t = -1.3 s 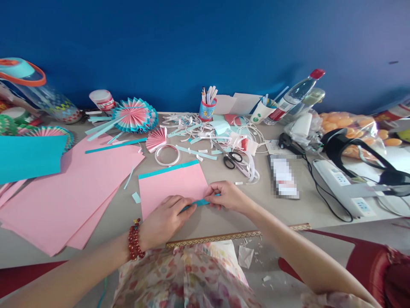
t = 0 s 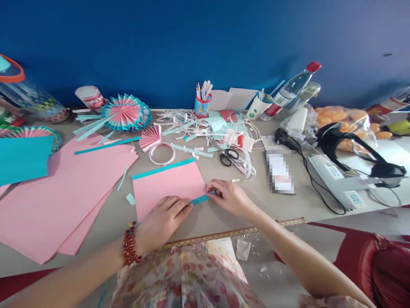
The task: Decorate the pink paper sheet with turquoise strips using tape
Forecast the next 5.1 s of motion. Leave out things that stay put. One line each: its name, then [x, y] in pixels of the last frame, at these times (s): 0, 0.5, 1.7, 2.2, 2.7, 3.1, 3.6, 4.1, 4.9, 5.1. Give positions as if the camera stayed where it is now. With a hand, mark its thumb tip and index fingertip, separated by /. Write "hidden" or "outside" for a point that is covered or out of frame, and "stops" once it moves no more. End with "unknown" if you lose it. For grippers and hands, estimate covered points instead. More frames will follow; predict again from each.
turquoise paper strip: [195, 201] [195, 202] [211, 195] [209, 196] stops
left hand: [180, 215]/[193, 207] [179, 215]/[194, 207] [203, 229]/[201, 210] [202, 228]/[205, 208] [205, 225]/[210, 198] [204, 225]/[211, 198] [202, 225]/[208, 202] [202, 224]/[207, 201] stops
right hand: [211, 194]/[209, 195] [211, 195]/[209, 195] [219, 195]/[214, 192] [219, 199]/[213, 196] [218, 200]/[210, 197] [220, 203]/[210, 197] [219, 205]/[209, 194] [216, 206]/[208, 196] [212, 210]/[207, 197] [216, 206]/[208, 197]

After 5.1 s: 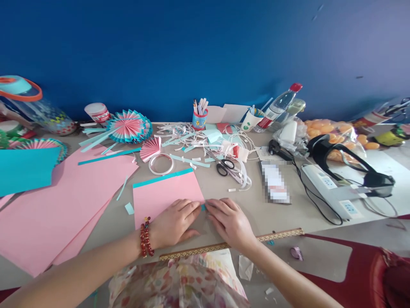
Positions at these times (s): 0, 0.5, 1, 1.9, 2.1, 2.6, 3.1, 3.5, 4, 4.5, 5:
pink paper sheet with turquoise borders: [168, 198] [168, 198] [168, 198] [168, 198] [168, 198] [170, 200] [171, 199] [160, 181] [157, 184] [154, 186] [153, 186]
turquoise paper strip: [203, 207] [203, 207] [203, 207] [203, 207] [203, 207] [173, 219] [188, 212] [188, 186] [184, 190] [181, 193] [181, 194]
black-handled scissors: [222, 165] [222, 165] [222, 165] [222, 165] [222, 165] [222, 165] [226, 167] [241, 158] [238, 167] [229, 166] [227, 164]
left hand: [199, 231]/[203, 210] [199, 227]/[205, 208] [203, 227]/[205, 207] [198, 213]/[206, 206] [199, 213]/[207, 210] [179, 183]/[180, 169] [173, 167]/[172, 171] [151, 143]/[155, 140] [147, 140]/[145, 144] [144, 142]/[146, 141] [144, 142]/[145, 142]
right hand: [212, 215]/[205, 206] [211, 203]/[210, 204] [215, 201]/[214, 205] [229, 202]/[223, 195] [216, 210]/[208, 203] [227, 176]/[225, 167] [230, 169]/[230, 169] [243, 165]/[243, 163] [241, 172]/[245, 170] [232, 173]/[237, 170] [230, 175]/[237, 169]

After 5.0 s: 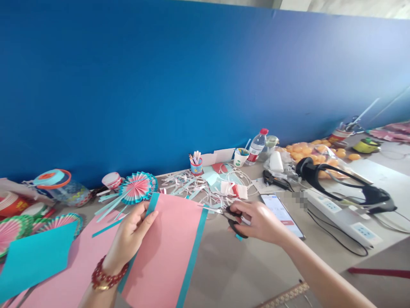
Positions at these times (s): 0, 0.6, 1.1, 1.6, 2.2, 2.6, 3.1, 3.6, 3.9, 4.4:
pink paper sheet with turquoise borders: [167, 252] [166, 252] [166, 254] [165, 254] [166, 253] [169, 246] [169, 232] [136, 270] [184, 272] [190, 276]
turquoise paper strip: [193, 257] [193, 258] [193, 259] [194, 259] [194, 256] [191, 252] [189, 237] [150, 296] [190, 307] outside
black-handled scissors: [227, 215] [227, 215] [227, 215] [227, 216] [233, 210] [233, 226] stops
pale blue paper strip: [190, 217] [190, 217] [190, 217] [190, 217] [190, 217] [190, 217] [190, 217] [190, 217] [190, 217] [183, 210]
left hand: [156, 213]/[156, 210] [155, 213]/[156, 208] [154, 214]/[155, 212] [154, 214]/[154, 214] [153, 214]/[154, 210] [156, 206]/[157, 208] [160, 207]/[160, 212] [143, 224]/[140, 226] [189, 235]/[189, 237] [203, 292]/[202, 255]
right hand: [232, 226]/[237, 219] [235, 225]/[238, 218] [237, 224]/[238, 218] [238, 223]/[239, 220] [237, 215]/[241, 216] [239, 231]/[243, 229] [233, 222]/[236, 222] [203, 224]/[196, 215] [201, 211]/[196, 210] [199, 207]/[195, 206]

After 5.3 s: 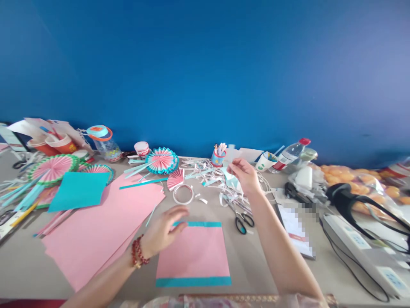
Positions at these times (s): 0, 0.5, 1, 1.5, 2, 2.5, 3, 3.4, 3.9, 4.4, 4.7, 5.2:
roll of white tape: [183, 194] [183, 194] [182, 184] [166, 199] [176, 198] [179, 202] [199, 198] [190, 201] [192, 208] [194, 208] [202, 205] [227, 201]
pale blue paper strip: [225, 167] [195, 204] [202, 200] stops
left hand: [185, 223]/[189, 213] [180, 204]/[182, 201] [178, 192]/[179, 191] [164, 189]/[167, 187] [173, 192]/[174, 189] [175, 195]/[179, 195] [162, 180]/[162, 176] [185, 204]/[184, 206] [179, 210]/[177, 211] [178, 210]/[180, 210] [178, 210]/[179, 210] [179, 255]/[189, 247]
right hand: [228, 167]/[228, 167] [209, 203]/[205, 206] [212, 205]/[207, 202] [209, 206]/[204, 206] [183, 195]/[180, 194] [183, 199]/[182, 199] [207, 199]/[203, 197] [202, 201]/[199, 192] [189, 223]/[190, 223] [190, 227]/[188, 227] [198, 223]/[196, 223] [225, 215]/[225, 217]

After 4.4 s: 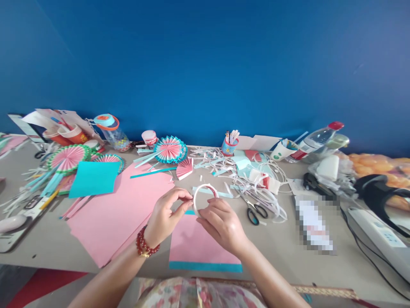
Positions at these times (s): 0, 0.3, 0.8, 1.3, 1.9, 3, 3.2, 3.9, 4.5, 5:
turquoise paper strip: [206, 267] [206, 267] [206, 267] [207, 266] [213, 256] [212, 259] stops
roll of white tape: [206, 199] [213, 196] [241, 192] [238, 200] [233, 204] [224, 209] [222, 209] [243, 218] [246, 215] [245, 208]
left hand: [189, 201]/[190, 201] [188, 201]/[189, 200] [191, 241]/[200, 235] [191, 212]/[200, 207] [190, 198]/[194, 202] [208, 208]/[211, 206] [207, 208]/[207, 211] [177, 216]/[174, 222] [180, 215]/[179, 220] [179, 214]/[179, 218]
right hand: [201, 218]/[199, 218] [210, 214]/[208, 214] [238, 207]/[238, 209] [237, 212]/[236, 213] [231, 216]/[229, 216] [221, 227]/[219, 225] [219, 228]/[217, 226] [245, 229]/[244, 230] [247, 221]/[240, 220] [239, 213]/[239, 216]

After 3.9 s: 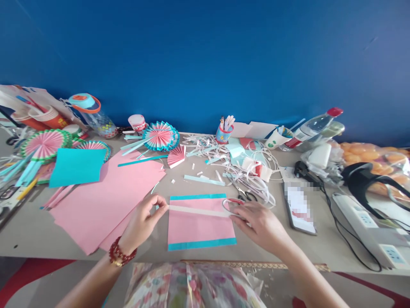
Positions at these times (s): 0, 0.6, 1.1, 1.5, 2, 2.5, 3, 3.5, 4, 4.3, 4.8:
roll of white tape: [233, 205] [237, 202] [236, 195] hidden hidden hidden hidden hidden hidden hidden hidden
left hand: [166, 204]/[164, 210] [170, 204]/[169, 208] [169, 202]/[170, 206] [169, 202]/[170, 205] [168, 202]/[170, 205] [169, 201]/[169, 204] [169, 201]/[169, 204] [170, 201]/[170, 203] [168, 201]/[167, 199] [169, 202]/[171, 198] [191, 226]/[198, 204]
right hand: [235, 215]/[234, 217] [238, 208]/[231, 207] [230, 200]/[230, 203] [227, 198]/[229, 202] stops

